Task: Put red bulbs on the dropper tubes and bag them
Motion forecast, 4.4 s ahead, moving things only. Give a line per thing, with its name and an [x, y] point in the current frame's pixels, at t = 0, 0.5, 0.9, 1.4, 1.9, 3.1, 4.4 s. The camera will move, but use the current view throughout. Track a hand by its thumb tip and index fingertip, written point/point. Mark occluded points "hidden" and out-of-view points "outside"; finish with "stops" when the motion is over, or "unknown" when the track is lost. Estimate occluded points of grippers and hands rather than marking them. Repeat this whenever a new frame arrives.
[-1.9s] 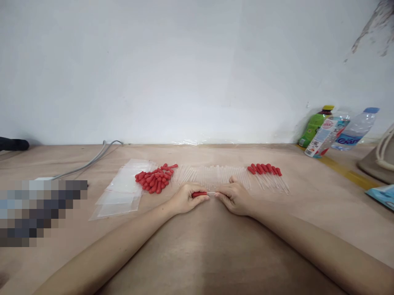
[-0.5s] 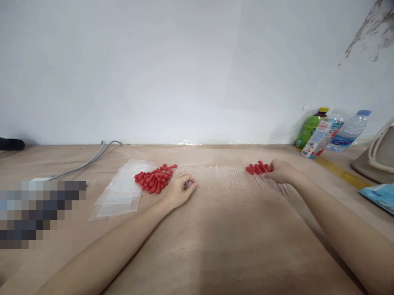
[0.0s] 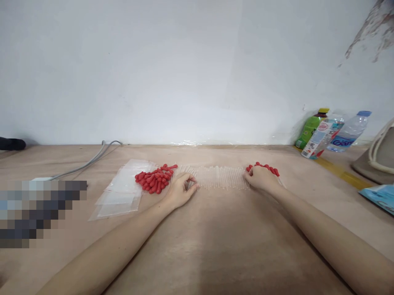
red rubber bulb: [174, 166] [177, 167] [180, 167] [185, 168] [198, 183] [201, 193] [229, 163]
clear dropper tube: hidden [239, 165] [219, 183] [219, 181] [211, 185] [212, 191] [237, 170]
left hand: [197, 185]/[195, 183] [183, 170]/[182, 169] [176, 166]/[177, 166] [187, 164]/[187, 159] [200, 185]/[198, 180] [206, 194]/[207, 195] [200, 193]/[202, 182]
right hand: [247, 174]/[252, 182] [241, 169]/[245, 174] [223, 184]/[227, 187] [223, 184]/[221, 185] [219, 188]/[215, 187] [218, 191]/[213, 193] [237, 171]/[237, 176]

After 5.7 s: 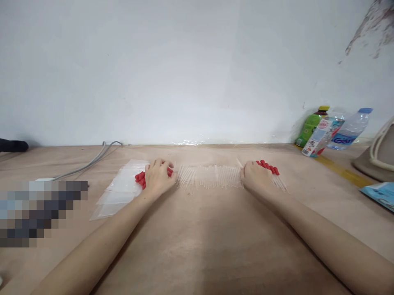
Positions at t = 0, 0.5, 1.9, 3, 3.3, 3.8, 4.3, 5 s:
red rubber bulb: hidden hidden [197, 183] [200, 194] [200, 193] [227, 160] hidden hidden
clear dropper tube: [240, 164] [220, 177] [210, 186] [211, 192] [211, 193] [237, 167] hidden hidden
left hand: [174, 172]/[173, 169] [175, 172]/[173, 174] [201, 185]/[203, 184] [206, 195]/[207, 195] [206, 195]/[207, 195] [200, 192]/[203, 180] [199, 193]/[203, 188] [197, 190]/[199, 188]
right hand: [244, 168]/[247, 171] [224, 179]/[226, 182] [215, 190]/[212, 189] [216, 191]/[218, 197] [214, 191]/[215, 199] [239, 170]/[239, 174] [257, 174]/[265, 178] [243, 175]/[250, 180]

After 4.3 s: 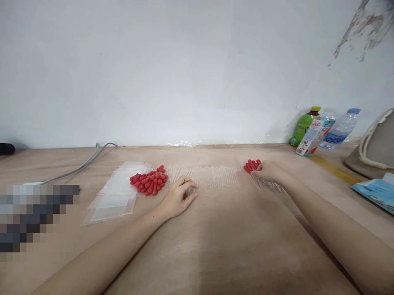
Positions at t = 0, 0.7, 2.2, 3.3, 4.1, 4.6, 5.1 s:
red rubber bulb: hidden hidden [191, 179] [195, 192] [196, 195] [215, 172] hidden
clear dropper tube: hidden hidden [211, 183] [206, 192] [207, 194] [225, 176] hidden
left hand: [195, 194]/[199, 189] [193, 191]/[195, 189] [192, 182]/[195, 179] [199, 193]/[201, 193] [202, 197]/[202, 196] [199, 197]/[200, 185] [198, 199]/[201, 196]
right hand: [253, 174]/[261, 178] [240, 175]/[246, 180] [218, 184]/[214, 183] [214, 192]/[208, 192] [210, 193]/[212, 198] [228, 178]/[226, 182] [265, 171]/[269, 175]

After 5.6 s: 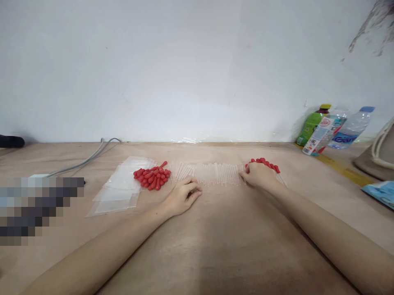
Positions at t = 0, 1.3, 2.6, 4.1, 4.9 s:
red rubber bulb: [164, 164] [171, 148] [198, 186] [199, 191] hidden
clear dropper tube: hidden [216, 179] [210, 187] [209, 190] hidden
left hand: [200, 192]/[203, 193] [177, 149]/[175, 147] [202, 187]/[205, 187] [204, 193]/[206, 192] [200, 193]/[204, 188]
right hand: [243, 171]/[248, 177] [224, 181]/[219, 178] [218, 189]/[210, 187] [212, 190]/[214, 197] [264, 163]/[268, 166]

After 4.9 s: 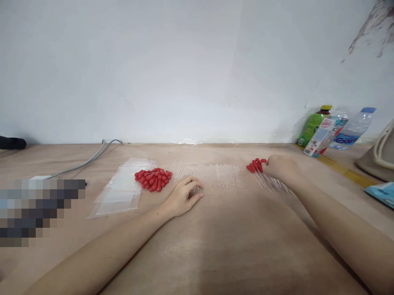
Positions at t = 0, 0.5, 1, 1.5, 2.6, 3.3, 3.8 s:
clear dropper tube: hidden hidden hidden [235, 170] [217, 180] [211, 188] [213, 190]
left hand: [201, 194]/[205, 189] [201, 194]/[204, 191] [192, 179]/[194, 177] [169, 167]/[164, 169] [200, 186]/[204, 185] [203, 188]/[204, 187] [205, 192]/[208, 192]
right hand: [265, 164]/[270, 167] [246, 167]/[251, 171] [241, 172]/[244, 179] [237, 168]/[240, 171] [224, 183]/[221, 182] [218, 191]/[218, 193] [220, 189]/[216, 191]

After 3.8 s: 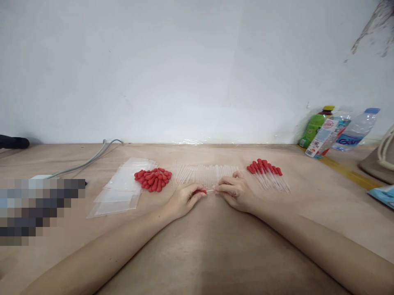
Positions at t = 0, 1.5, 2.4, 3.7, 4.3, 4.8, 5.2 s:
red rubber bulb: [201, 192] [246, 167] hidden [246, 168] stops
clear dropper tube: [212, 191] [252, 175] hidden [255, 180] stops
clear dropper tube: hidden hidden [236, 166] [212, 188] [210, 190] [211, 195] [210, 195]
left hand: [205, 193]/[207, 193] [203, 195]/[199, 196] [180, 166]/[180, 166] [202, 192]/[198, 193] [202, 192]/[202, 188] [203, 197]/[206, 198] [204, 198]/[205, 198]
right hand: [219, 190]/[215, 192] [249, 169]/[255, 177] [239, 170]/[243, 174] [220, 191]/[217, 190] [218, 195]/[215, 193] [218, 195]/[213, 196] [217, 196]/[213, 197]

